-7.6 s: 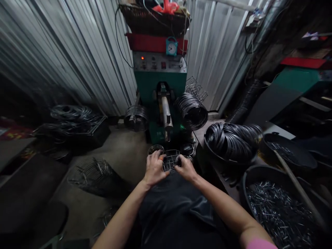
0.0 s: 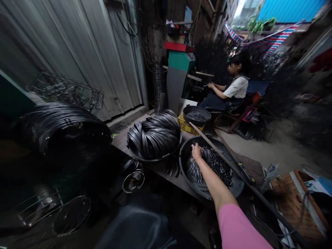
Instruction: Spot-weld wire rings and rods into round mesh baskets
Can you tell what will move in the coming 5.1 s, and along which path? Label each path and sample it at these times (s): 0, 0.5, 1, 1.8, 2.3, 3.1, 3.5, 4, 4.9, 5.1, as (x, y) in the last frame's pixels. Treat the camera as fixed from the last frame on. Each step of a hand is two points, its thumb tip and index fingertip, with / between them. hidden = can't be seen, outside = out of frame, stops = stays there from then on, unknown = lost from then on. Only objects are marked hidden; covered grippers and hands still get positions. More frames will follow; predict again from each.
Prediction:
round wire mesh basket: (52, 214) (52, 214) (52, 214) (52, 214) (52, 214) (43, 223) (51, 227) (75, 241) (74, 235) (69, 231)
handful of short metal rods: hidden (192, 164) (169, 176) (136, 214) (138, 207) (134, 204) (118, 210) (71, 245) outside (60, 247)
right hand: (191, 147)/(190, 147) (188, 154)/(190, 160) (167, 174)/(167, 171) (135, 219)/(133, 215) (135, 208)/(135, 205) (128, 210)/(128, 209) (111, 222)/(114, 214) outside outside outside

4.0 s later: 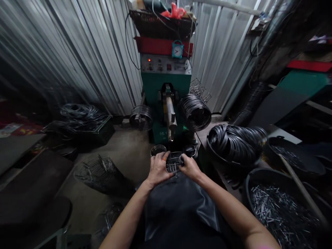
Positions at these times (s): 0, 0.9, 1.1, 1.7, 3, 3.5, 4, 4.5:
round wire mesh basket: (174, 163) (172, 160) (171, 157) (172, 154) (168, 145) (169, 147) (170, 159) (176, 159)
handful of short metal rods: (182, 161) (176, 162) (175, 159) (176, 150) (196, 167) (199, 173) (202, 176) (183, 157)
left hand: (172, 172)/(170, 151) (168, 164)/(165, 146) (167, 160)/(164, 143) (169, 153)/(166, 139) (167, 150)/(156, 136) (164, 148)/(155, 138) (165, 163)/(156, 148) (174, 166)/(169, 148)
right hand: (180, 167)/(178, 164) (175, 164)/(171, 162) (174, 160)/(170, 158) (173, 152)/(171, 151) (195, 162)/(196, 163) (199, 167)/(199, 168) (197, 174)/(198, 173) (181, 163)/(180, 159)

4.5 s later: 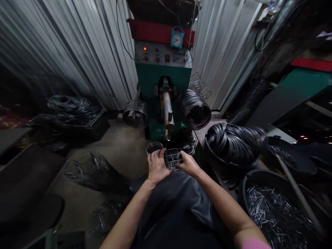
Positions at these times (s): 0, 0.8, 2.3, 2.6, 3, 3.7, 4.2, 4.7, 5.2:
round wire mesh basket: (172, 159) (171, 153) (166, 144) (165, 144) (164, 144) (163, 144) (170, 159) stops
handful of short metal rods: (180, 158) (174, 161) (194, 173) (197, 172) (197, 177) (198, 175) (177, 163) (176, 167) (175, 167)
left hand: (171, 168)/(165, 149) (166, 159)/(163, 142) (166, 141)/(158, 130) unknown
right hand: (178, 165)/(176, 160) (173, 161)/(168, 159) (192, 166)/(194, 167) (194, 166)/(194, 167) (192, 174)/(191, 176) (192, 174)/(192, 175) (176, 169)/(171, 168) (174, 168)/(169, 166) (172, 169)/(168, 168)

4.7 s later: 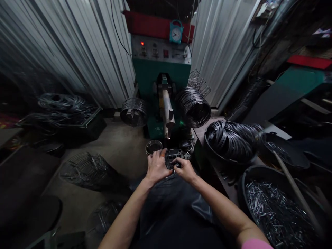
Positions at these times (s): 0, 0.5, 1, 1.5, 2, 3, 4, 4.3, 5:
round wire mesh basket: (174, 159) (172, 160) (170, 152) (169, 149) (169, 143) (165, 142) (171, 157) (171, 156) (169, 152)
handful of short metal rods: (177, 165) (176, 165) (174, 157) (173, 149) (190, 156) (200, 167) (177, 160) (177, 161) (174, 157)
left hand: (170, 168)/(166, 149) (167, 166)/(165, 147) (165, 157)/(163, 140) (167, 150)/(163, 135) (167, 145)/(162, 130) (160, 148)/(153, 135) (166, 166)/(164, 145) (165, 164)/(164, 144) (164, 158)/(164, 140)
right hand: (175, 167)/(170, 164) (173, 168)/(169, 166) (171, 158)/(167, 157) (170, 150)/(168, 149) (187, 157)/(186, 157) (199, 161)/(199, 161) (175, 161)/(172, 160) (174, 164)/(169, 161) (171, 158)/(168, 157)

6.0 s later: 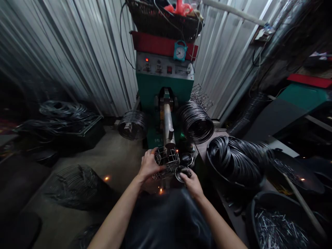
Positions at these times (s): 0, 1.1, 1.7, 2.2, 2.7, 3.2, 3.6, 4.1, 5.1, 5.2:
round wire mesh basket: (167, 162) (164, 157) (161, 158) (165, 180) (170, 180) (170, 178) (168, 174) (167, 175) (168, 169) (168, 169)
handful of short metal rods: (186, 174) (193, 191) (189, 206) (176, 189) (175, 187) (173, 187) (172, 180) (172, 177) (172, 169) (171, 168)
left hand: (163, 165)/(157, 148) (163, 159)/(159, 143) (156, 165)/(149, 152) (158, 191)/(156, 168) (164, 190)/(162, 166) (164, 188)/(162, 164) (162, 180)/(162, 158) (162, 177)/(162, 156) (165, 171)/(163, 150) (164, 170)/(162, 150)
right hand: (179, 173)/(180, 171) (186, 190)/(186, 189) (186, 205)/(184, 204) (172, 200)/(173, 191) (172, 189)/(165, 186) (171, 191)/(165, 187) (170, 181)/(165, 179) (169, 178)/(164, 177) (169, 171)/(165, 170) (170, 171)/(166, 169)

